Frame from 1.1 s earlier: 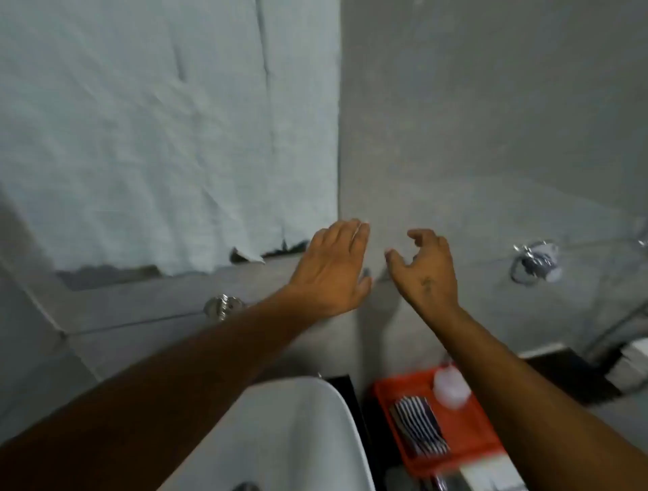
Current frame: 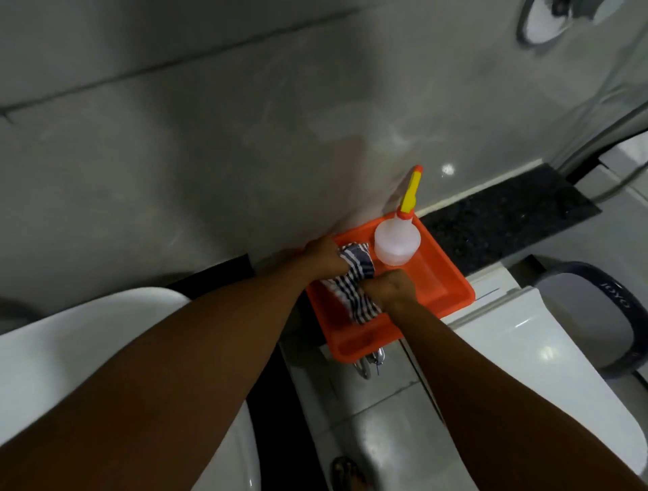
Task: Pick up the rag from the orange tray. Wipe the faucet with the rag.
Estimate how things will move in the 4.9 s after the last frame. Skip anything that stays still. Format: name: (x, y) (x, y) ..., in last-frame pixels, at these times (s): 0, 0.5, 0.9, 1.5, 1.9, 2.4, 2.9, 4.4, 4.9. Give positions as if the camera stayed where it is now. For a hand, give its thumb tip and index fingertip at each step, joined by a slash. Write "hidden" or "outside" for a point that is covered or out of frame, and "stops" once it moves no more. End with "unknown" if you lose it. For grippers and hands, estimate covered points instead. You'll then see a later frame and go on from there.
dark blue and white striped rag: (353, 283) (86, 237) hidden outside outside outside outside outside outside
left hand: (346, 269)/(336, 264) (103, 235)/(123, 215) outside outside outside outside outside outside outside
right hand: (360, 282)/(369, 284) (183, 206)/(187, 185) outside outside outside outside outside outside outside

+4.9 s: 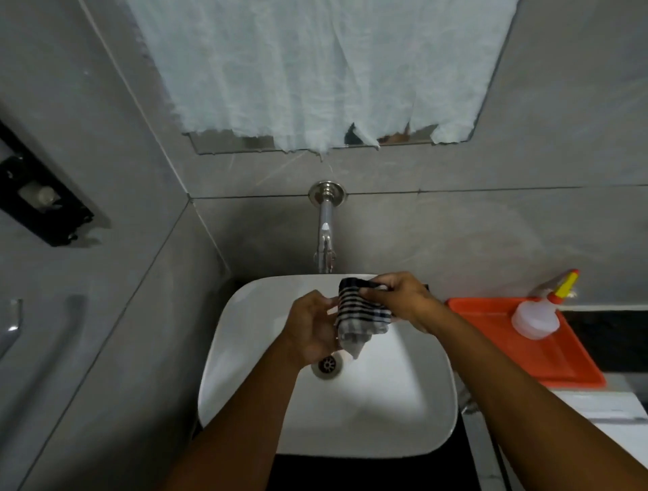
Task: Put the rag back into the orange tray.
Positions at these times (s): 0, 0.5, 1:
dark blue and white striped rag: (359, 312) (502, 305) (497, 345)
left hand: (341, 306)/(360, 307) (485, 290)/(494, 287) (505, 336)/(497, 328)
right hand: (360, 293)/(359, 294) (524, 318)/(518, 313) (506, 357)/(507, 356)

